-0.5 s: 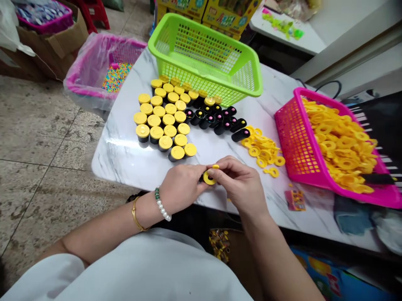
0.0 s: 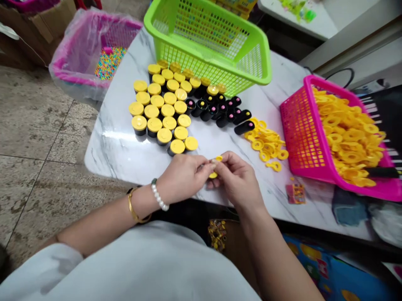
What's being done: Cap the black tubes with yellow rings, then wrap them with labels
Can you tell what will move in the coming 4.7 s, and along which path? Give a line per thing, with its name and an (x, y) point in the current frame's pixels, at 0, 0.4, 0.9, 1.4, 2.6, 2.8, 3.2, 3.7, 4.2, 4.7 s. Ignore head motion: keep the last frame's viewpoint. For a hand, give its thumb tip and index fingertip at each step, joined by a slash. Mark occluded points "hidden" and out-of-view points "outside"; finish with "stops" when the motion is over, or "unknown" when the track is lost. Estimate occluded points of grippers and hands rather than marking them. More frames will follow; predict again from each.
black tube: (209, 174) (206, 173) (204, 170) (200, 165) (180, 140) stops
yellow ring cap: (214, 171) (211, 173) (210, 171) (207, 166) (185, 134) stops
black tube: (244, 127) (244, 127) (244, 127) (244, 127) (200, 162) (194, 166) (196, 170) (201, 172) (198, 172) (199, 175)
yellow ring cap: hidden hidden hidden hidden hidden hidden hidden (215, 177) (204, 172) (204, 175)
left hand: (213, 166)/(206, 179) (213, 181)/(209, 172) (212, 182)/(209, 178) (206, 168)/(206, 170) (207, 170)/(215, 158) (200, 175)/(205, 163) (200, 178)/(203, 168) (200, 178)/(204, 168) (200, 179)/(198, 177) (198, 180)/(201, 182)
right hand: (209, 160)/(216, 167) (222, 156)/(217, 167) (204, 172)/(213, 171) (205, 156)/(208, 161) (239, 151)/(235, 150) (253, 136)/(248, 135) (219, 158)/(216, 157) (214, 166)/(217, 167) (203, 158)/(209, 163) (206, 162)/(210, 166)

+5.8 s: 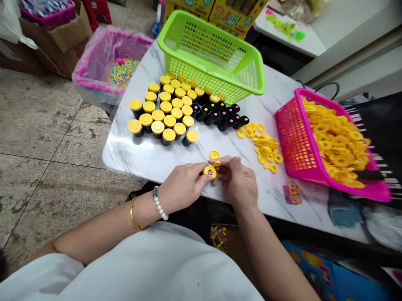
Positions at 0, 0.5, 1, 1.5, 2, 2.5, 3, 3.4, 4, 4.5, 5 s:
black tube: (205, 173) (207, 176) (190, 155) (188, 152) (181, 150) stops
yellow ring cap: (210, 172) (212, 174) (194, 150) (193, 148) (187, 144) stops
black tube: (241, 122) (241, 122) (241, 122) (229, 120) (200, 163) (200, 163) (201, 169) (203, 169) (202, 167) stops
yellow ring cap: (215, 156) (215, 156) (215, 156) (215, 156) (215, 156) (205, 185) (207, 170) (206, 169) (206, 167) stops
left hand: (210, 176)/(212, 176) (210, 182)/(206, 175) (189, 156)/(186, 140) (189, 154)/(192, 143) (199, 171)/(197, 151) (204, 173)/(201, 156) (202, 173)/(200, 165) (202, 173)/(198, 168) (206, 165)/(203, 169) (207, 173)/(207, 163) (204, 173)/(204, 168)
right hand: (225, 156)/(216, 167) (210, 169)/(211, 170) (226, 141)/(222, 141) (227, 123)/(233, 124) (207, 169)/(214, 156) (209, 195)/(202, 190) (207, 164)/(202, 158) (203, 161)/(204, 154) (206, 154)/(209, 150) (216, 151)/(210, 151) (199, 167)/(203, 161)

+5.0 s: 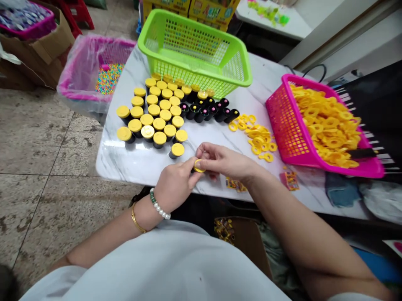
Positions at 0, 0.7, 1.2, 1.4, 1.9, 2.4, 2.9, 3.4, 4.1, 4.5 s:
black tube: (195, 168) (184, 146) stops
yellow ring cap: (199, 166) (188, 141) stops
black tube: hidden hidden (208, 118) (201, 117) (198, 170) (199, 172) (200, 173) (200, 174) (196, 171) (194, 172)
yellow ring cap: hidden hidden hidden hidden hidden (234, 144) (206, 173) (201, 172) stops
left hand: (199, 174)/(198, 169) (197, 170)/(194, 165) (198, 176)/(198, 179) (198, 176)/(198, 179) (198, 175)/(202, 165) (199, 177)/(199, 169) (198, 177)/(198, 171) (200, 177)/(198, 175) (203, 178)/(199, 170) (203, 180)/(201, 176)
right hand: (192, 170)/(196, 162) (213, 131)/(210, 131) (211, 119)/(209, 116) (206, 118)/(204, 120) (223, 147)/(221, 150) (235, 147)/(234, 147) (205, 175)/(208, 167) (198, 165)/(205, 168) (205, 166)/(201, 164) (203, 168)/(203, 167)

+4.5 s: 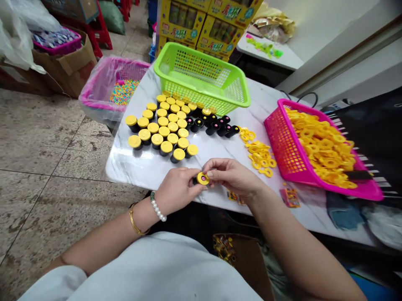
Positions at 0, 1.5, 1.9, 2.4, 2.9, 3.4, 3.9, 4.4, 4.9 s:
black tube: (197, 180) (184, 165) stops
yellow ring cap: (203, 178) (189, 160) stops
black tube: (232, 131) (214, 169) (209, 178) (205, 179) (204, 180) (201, 180) (203, 179) (205, 180) (199, 159)
yellow ring cap: hidden hidden hidden (209, 161) (211, 183) (206, 179) (208, 177) (211, 180) (202, 155)
left hand: (205, 187)/(204, 183) (212, 183)/(212, 165) (211, 183)/(209, 173) (209, 185)/(204, 175) (208, 184)/(204, 177) (206, 188)/(203, 181) (207, 187)/(206, 178) (208, 189)/(207, 180) (209, 187)/(209, 175)
right hand: (206, 175)/(206, 174) (220, 173)/(217, 160) (258, 171)/(265, 172) (211, 158)/(210, 160) (211, 178)/(216, 180) (202, 173)/(210, 175) (208, 170)/(210, 170) (206, 181)/(209, 179) (226, 151)/(227, 150)

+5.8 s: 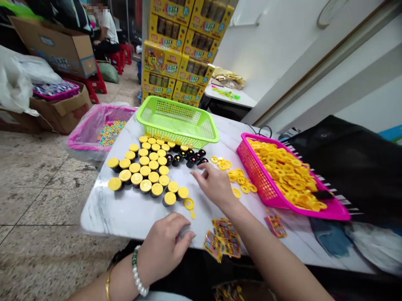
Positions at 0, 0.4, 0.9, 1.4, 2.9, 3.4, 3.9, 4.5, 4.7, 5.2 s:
black tube: (192, 161) (194, 162) (191, 218) (176, 221) (181, 228) (180, 228) (182, 231) (172, 197) (170, 201) (170, 201)
yellow ring cap: (189, 205) (189, 205) (189, 205) (188, 208) (183, 227) (184, 228) (185, 229) (175, 192) (173, 196) (173, 196)
left hand: (189, 232)/(193, 230) (188, 233)/(191, 233) (182, 232)/(187, 213) (173, 227)/(176, 219) (186, 222)/(186, 230) (187, 237)/(185, 226) (186, 238)/(187, 229) (177, 211)/(175, 199) (174, 213)/(171, 200) (181, 221)/(180, 221)
right hand: (191, 174)/(195, 174) (191, 162)/(195, 160) (193, 220)/(195, 215) (190, 242)/(186, 213) (179, 220)/(188, 222) (186, 219)/(185, 221) (178, 227)/(185, 225) (172, 193)/(168, 182) (184, 186)/(180, 179) (200, 168)/(201, 165)

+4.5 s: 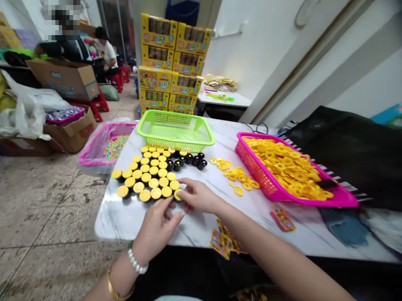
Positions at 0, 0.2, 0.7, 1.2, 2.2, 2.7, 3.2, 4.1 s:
black tube: (202, 164) (202, 164) (206, 165) (194, 190) (202, 209) (198, 216) (196, 219) (196, 220)
yellow ring cap: hidden hidden hidden hidden hidden (235, 199) (204, 216) (199, 218)
left hand: (182, 211)/(180, 201) (179, 214)/(175, 202) (186, 221)/(186, 221) (195, 219)/(188, 198) (198, 215)/(197, 205) (199, 224)/(195, 215) (199, 226)/(195, 217) (200, 227)/(195, 222)
right hand: (176, 195)/(172, 186) (186, 188)/(183, 182) (201, 170)/(202, 168) (226, 177)/(227, 171) (216, 171)/(212, 163) (233, 200)/(234, 202) (203, 215)/(207, 216) (192, 213)/(198, 210)

